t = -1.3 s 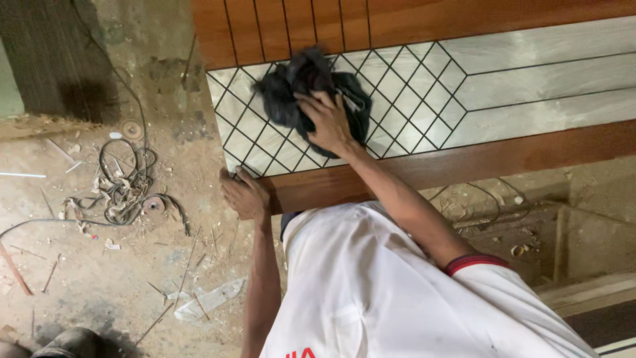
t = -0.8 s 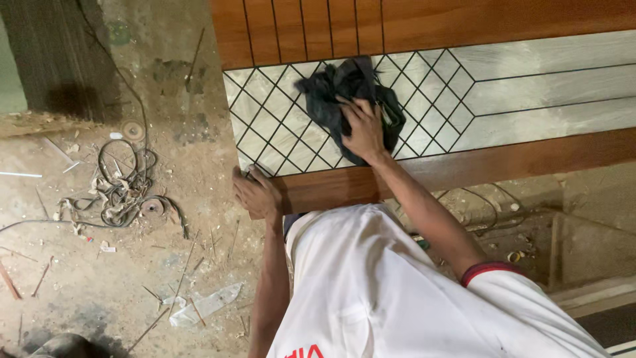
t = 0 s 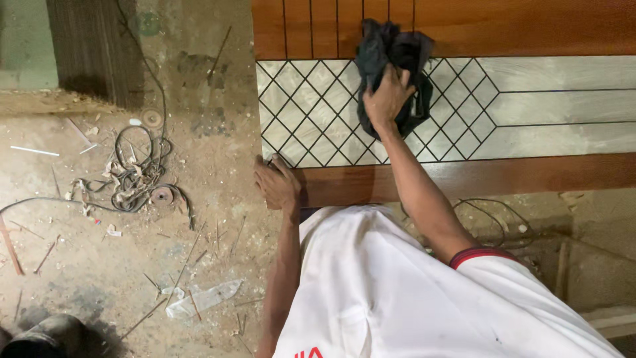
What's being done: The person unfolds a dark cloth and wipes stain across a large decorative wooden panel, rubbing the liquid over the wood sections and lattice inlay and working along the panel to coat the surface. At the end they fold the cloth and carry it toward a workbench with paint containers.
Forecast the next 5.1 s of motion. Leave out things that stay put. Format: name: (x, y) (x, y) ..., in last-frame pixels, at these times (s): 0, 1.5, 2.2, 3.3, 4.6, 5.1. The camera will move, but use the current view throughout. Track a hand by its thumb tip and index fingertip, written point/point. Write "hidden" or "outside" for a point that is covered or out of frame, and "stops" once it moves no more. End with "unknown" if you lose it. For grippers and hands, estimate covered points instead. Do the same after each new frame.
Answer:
dark cloth rag: (394, 78) (292, 110) (303, 47) (286, 91) (504, 148) (354, 166)
left hand: (274, 154)/(258, 155) (227, 200)/(214, 197) (214, 224)/(199, 222) (214, 245)/(200, 245) (229, 215)/(212, 211) (209, 257)/(194, 254)
right hand: (367, 75)/(388, 53) (292, 123)/(278, 88) (291, 80)/(279, 51) (281, 113)/(268, 84) (477, 150)/(495, 139) (360, 174)/(363, 160)

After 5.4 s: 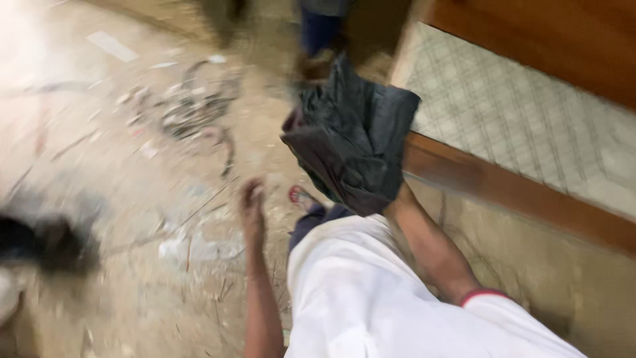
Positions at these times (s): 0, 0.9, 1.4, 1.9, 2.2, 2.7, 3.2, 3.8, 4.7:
dark cloth rag: (350, 137) (29, 236) outside outside outside outside outside outside outside
left hand: (258, 190)/(255, 180) (20, 262)/(9, 263) outside outside outside outside outside outside outside
right hand: (352, 143)/(341, 133) (13, 163)/(25, 182) outside outside outside outside outside outside outside

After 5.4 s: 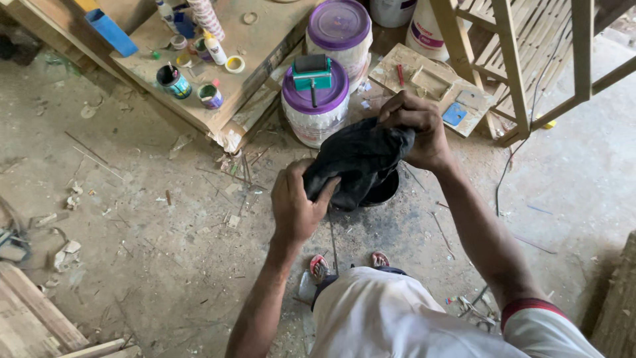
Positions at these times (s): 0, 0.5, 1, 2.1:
dark cloth rag: (358, 159) (387, 180) (377, 194) (384, 161)
left hand: (340, 184)/(316, 162) (363, 196)/(350, 146) (351, 171)/(351, 153) (344, 181)/(334, 162)
right hand: (374, 137)/(382, 131) (410, 157)/(418, 151) (413, 174)/(416, 167) (412, 116)/(424, 121)

